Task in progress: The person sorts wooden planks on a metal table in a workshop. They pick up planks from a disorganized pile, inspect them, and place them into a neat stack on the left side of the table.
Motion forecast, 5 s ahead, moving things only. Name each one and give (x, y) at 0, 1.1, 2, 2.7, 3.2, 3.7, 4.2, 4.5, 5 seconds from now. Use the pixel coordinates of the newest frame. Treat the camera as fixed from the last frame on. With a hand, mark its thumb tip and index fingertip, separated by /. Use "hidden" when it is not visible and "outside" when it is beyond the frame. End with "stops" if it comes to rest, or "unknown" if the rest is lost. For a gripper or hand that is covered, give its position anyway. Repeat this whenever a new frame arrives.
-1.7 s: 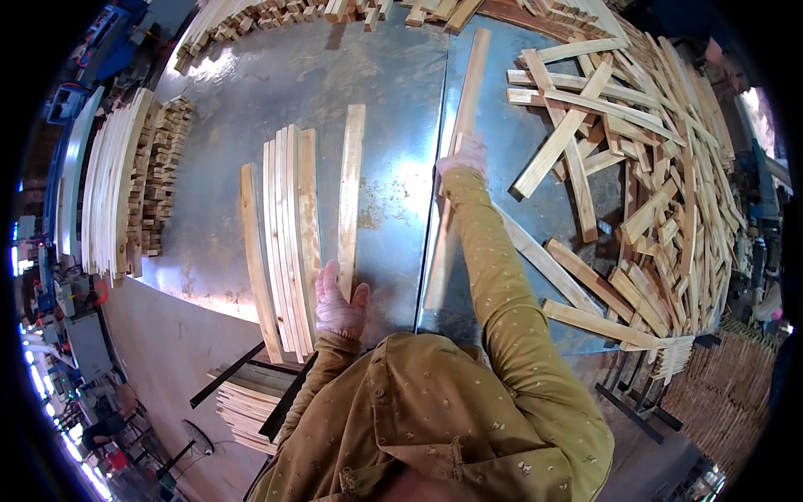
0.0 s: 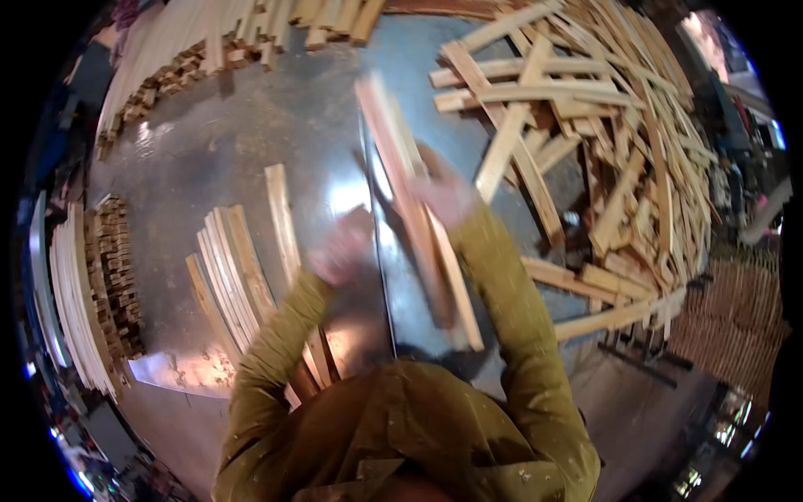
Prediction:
tan wooden plank: (211, 314) (211, 314) (211, 314) (211, 314) (211, 314) (211, 314) (227, 364) (361, 258) (360, 263)
bundle of pale curved planks: (241, 289) (241, 289) (241, 289) (241, 289) (251, 321) (248, 349) (240, 415) (240, 415) (258, 347)
pale wooden plank: (291, 257) (291, 257) (291, 257) (316, 298) (317, 289) (278, 319) (286, 340) (286, 332) (287, 320)
light wooden plank: (404, 201) (355, 285) (314, 264) (322, 299) (324, 286) (283, 316) (290, 336) (291, 329) (292, 318)
light wooden plank: (433, 220) (378, 295) (322, 279) (323, 312) (323, 297) hidden hidden hidden hidden
golden wooden plank: (609, 319) (552, 340) (407, 321) (324, 322) (324, 304) (279, 333) (279, 360) (279, 360) (299, 312)
left hand: (348, 222)/(375, 222) (379, 306)/(377, 295) (348, 318)/(302, 301) (306, 386)/(283, 371) (318, 373)/(262, 367) (305, 385)/(265, 369) (272, 408)/(259, 388) (275, 404)/(253, 378) (276, 342)/(243, 321)
right hand: (406, 185)/(413, 154) (529, 323)/(530, 301) (373, 278)/(381, 279) (336, 355)/(343, 303) (344, 340)/(350, 294) (305, 357)/(305, 317) (334, 364)/(335, 326) (348, 333)/(351, 306) (294, 296)/(305, 260)

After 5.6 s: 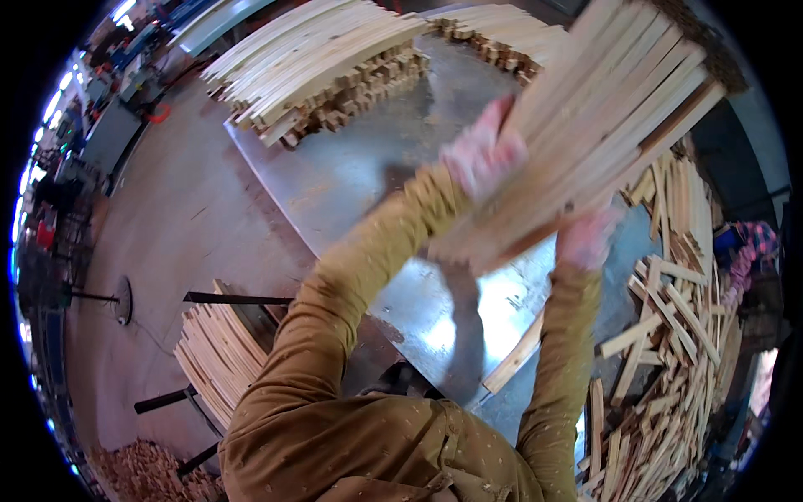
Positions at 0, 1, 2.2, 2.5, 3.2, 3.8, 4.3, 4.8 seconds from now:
tan wooden plank: (517, 355) (517, 355) (517, 355) (517, 355) (517, 355) (579, 340) (632, 474) outside
bundle of pale curved planks: (583, 132) (454, 260) (416, 238) (423, 242) stops
golden wooden plank: (615, 169) (497, 302) (507, 294) (516, 299) hidden hidden hidden hidden
left hand: (527, 147)/(508, 113) (450, 295)/(417, 245) (406, 291)/(393, 241) (479, 353)/(477, 333) (616, 265)/(598, 224) (560, 360)/(554, 347) (627, 454)/(627, 449) (645, 479)/(635, 477)
right hand: (596, 198)/(599, 182) (484, 299)/(499, 294) (464, 328)/(501, 309) (491, 333)/(513, 319) (567, 410)/(585, 402) (570, 384)/(584, 370) outside/(547, 478) outside

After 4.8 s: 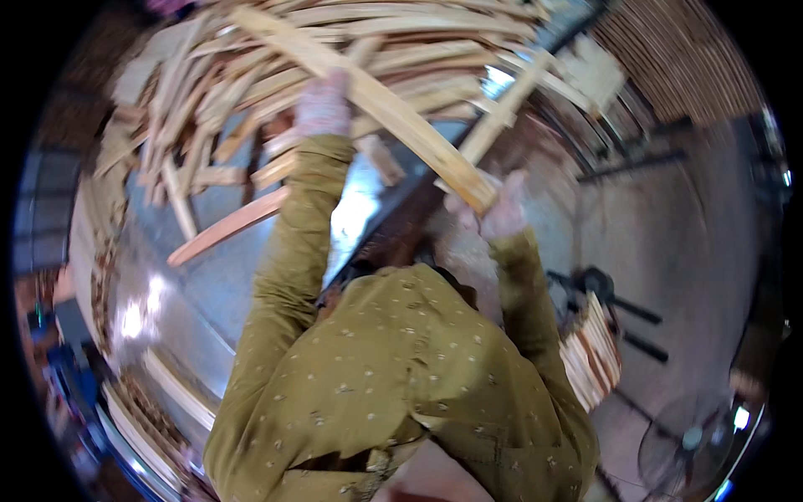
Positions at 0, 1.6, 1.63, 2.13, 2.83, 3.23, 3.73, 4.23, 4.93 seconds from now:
tan wooden plank: (370, 100) (119, 186) (118, 186) (98, 188) hidden hidden hidden hidden hidden
reddish curved plank: (238, 222) (238, 222) (238, 222) (238, 222) (222, 248) (216, 272) (192, 298) (197, 272) (96, 215)
cream curved plank: (175, 86) (175, 86) (175, 86) (181, 76) (141, 286) (190, 329) (206, 317) (213, 313) (205, 319)
honey-colored plank: hidden (187, 126) (187, 126) (187, 126) (187, 126) (187, 126) (187, 126) (187, 126) (169, 159)
left hand: (333, 68)/(347, 83) (134, 195)/(141, 193) (138, 196)/(142, 197) (173, 118)/(146, 116) (142, 301)/(156, 273) (193, 328)/(198, 316) (212, 324)/(218, 311) (225, 312)/(233, 315) (233, 329)/(243, 326)
right hand: (531, 178)/(452, 176) (298, 220)/(275, 200) (291, 219)/(268, 198) (272, 220)/(258, 213) (220, 226)/(221, 203) (233, 268)/(227, 252) (225, 297)/(236, 292) (225, 265)/(242, 271) (169, 203)/(184, 174)

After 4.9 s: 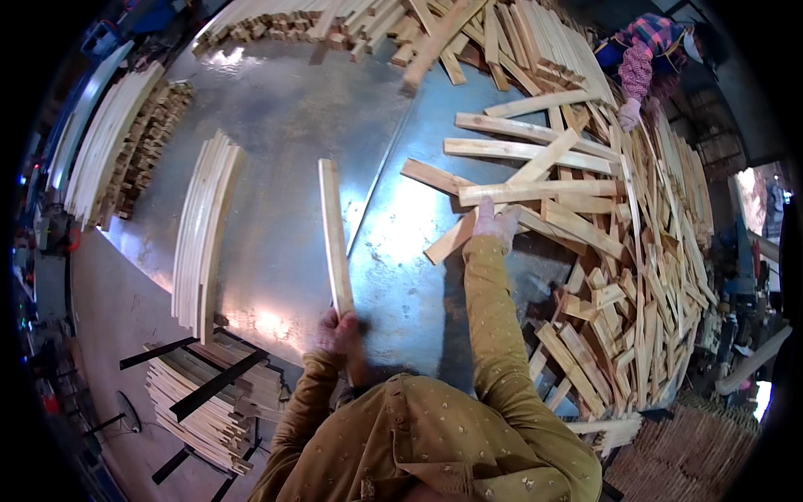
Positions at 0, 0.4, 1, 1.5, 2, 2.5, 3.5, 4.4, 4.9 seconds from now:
cream curved plank: (336, 257) (377, 203) (386, 242) (375, 242) (357, 250) (375, 248) (270, 219) (256, 229) (256, 229)
honey-colored plank: (542, 191) (544, 192) (377, 261) (392, 246) (414, 246) (384, 247) (276, 220) (263, 229) (263, 229)
pale yellow plank: (508, 191) (508, 191) (488, 192) (403, 243) (420, 247) (400, 247) (281, 223) (267, 229) (267, 229)
brown curved plank: (499, 205) (499, 205) (499, 205) (499, 205) (499, 205) (499, 205) (518, 196) (356, 215) (370, 224)
whitish curved plank: (533, 152) (533, 152) (533, 152) (533, 152) (533, 152) (533, 152) (533, 152) (445, 218) (395, 256)
whitish curved plank: (540, 132) (540, 132) (540, 132) (540, 132) (540, 132) (540, 132) (540, 132) (442, 127) (309, 183)
left hand: (351, 312)/(353, 315) (361, 294)/(363, 287) (378, 279)/(395, 277) (383, 256)/(381, 257) (350, 273)/(364, 270) (387, 285)/(397, 285) (268, 281)/(238, 256) (333, 243)/(372, 243) (377, 267)/(383, 251)
right hand: (483, 188)/(511, 194) (489, 194)/(522, 204) (446, 229)/(477, 220) (397, 311)/(410, 280) (445, 295)/(419, 293) (410, 305)/(420, 281) (487, 192)/(499, 168) (470, 149)/(477, 131) (420, 166)/(426, 173)

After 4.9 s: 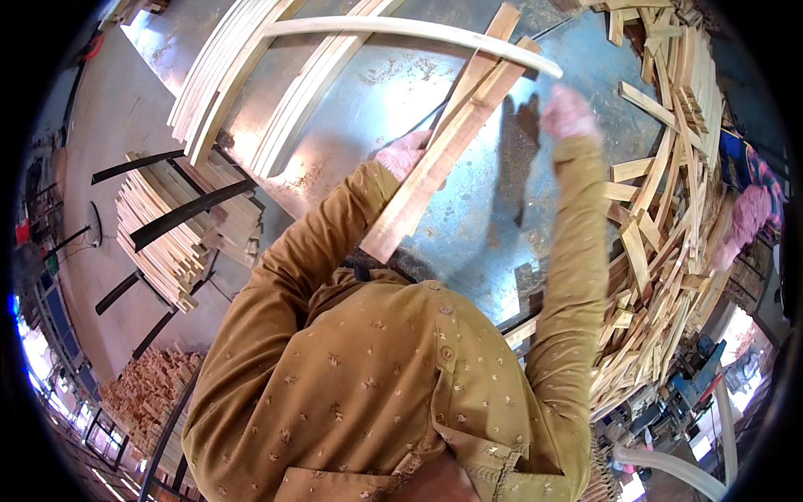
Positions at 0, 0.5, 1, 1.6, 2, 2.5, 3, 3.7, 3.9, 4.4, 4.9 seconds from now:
bundle of pale curved planks: (222, 69) (222, 69) (222, 69) (222, 69) (221, 40) (230, 16) (245, 26) stops
cream curved plank: (307, 78) (307, 78) (307, 78) (307, 78) (307, 78) (307, 78) (307, 78) (342, 50) (341, 61) (338, 69) outside
honey-colored plank: (316, 83) (316, 83) (316, 83) (316, 83) (316, 83) (316, 83) (316, 83) (379, 78) (350, 64) (348, 72) outside
pale yellow plank: (324, 87) (324, 87) (324, 87) (324, 87) (324, 87) (324, 87) (324, 87) (387, 82) (359, 68) (357, 75) outside
brown curved plank: (458, 107) (468, 153) (486, 162) (478, 167) (424, 106) (287, 53) (258, 42) (253, 34) stops
whitish curved plank: (449, 148) (476, 155) (495, 168) (490, 171) (447, 111) (303, 58) (264, 46) (259, 39) stops
whitish curved plank: (414, 28) (422, 5) (421, 19) hidden hidden hidden hidden hidden hidden hidden hidden
left hand: (445, 156)/(456, 141) (457, 221)/(447, 173) (373, 10)/outside (431, 188)/(427, 170) (244, 95)/(207, 63) (222, 50)/(200, 31) (201, 34)/(199, 41) (295, 135)/(298, 87) (306, 117)/(319, 102) (326, 145)/(314, 114) outside
right hand: (550, 87)/(546, 96) (464, 154)/(479, 142) (467, 195)/(479, 174) (472, 184)/(466, 176) (406, 124)/(411, 103) (253, 48)/(309, 38) (214, 68)/(267, 54) (364, 105)/(380, 102) (323, 97)/(351, 86) (312, 107)/(354, 100) outside

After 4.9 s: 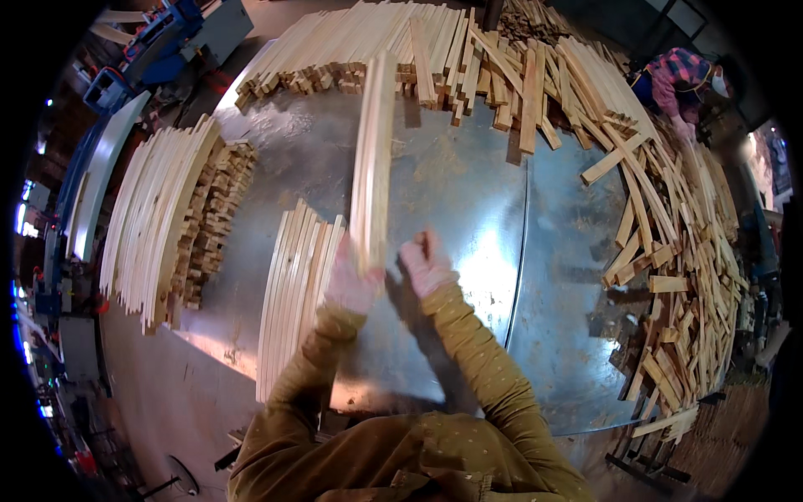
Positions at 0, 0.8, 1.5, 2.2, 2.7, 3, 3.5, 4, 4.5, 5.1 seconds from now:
cream curved plank: (365, 169) (381, 206) (399, 217) (392, 222) (389, 211) (382, 79) (404, 44) (385, 39) hidden hidden
honey-colored plank: (373, 169) (394, 209) (409, 218) (399, 223) (396, 213) (389, 78) (413, 46) (394, 40) hidden hidden
pale yellow plank: (380, 169) (396, 202) (419, 217) (407, 222) (403, 210) (397, 78) (419, 47) (401, 41) hidden hidden
beige wooden plank: hidden (416, 139) (431, 212) (425, 226) (411, 215) (402, 81) (425, 50) (407, 44) hidden hidden
left hand: (376, 269)/(346, 236) (408, 295)/(388, 277) (428, 304)/(393, 272) (408, 311)/(375, 291) (400, 294)/(372, 266) (398, 125)/(375, 110) (400, 74)/(366, 63) (386, 60)/(368, 75) (442, 75)/(419, 59) (431, 72)/(421, 58)
right hand: (406, 245)/(428, 225) (435, 220)/(437, 212) (444, 293)/(471, 271) (405, 316)/(417, 301) (447, 342)/(451, 326) (446, 341)/(451, 326) (448, 347)/(454, 329) (449, 347)/(456, 330) (450, 355)/(456, 337) (447, 340)/(454, 325)

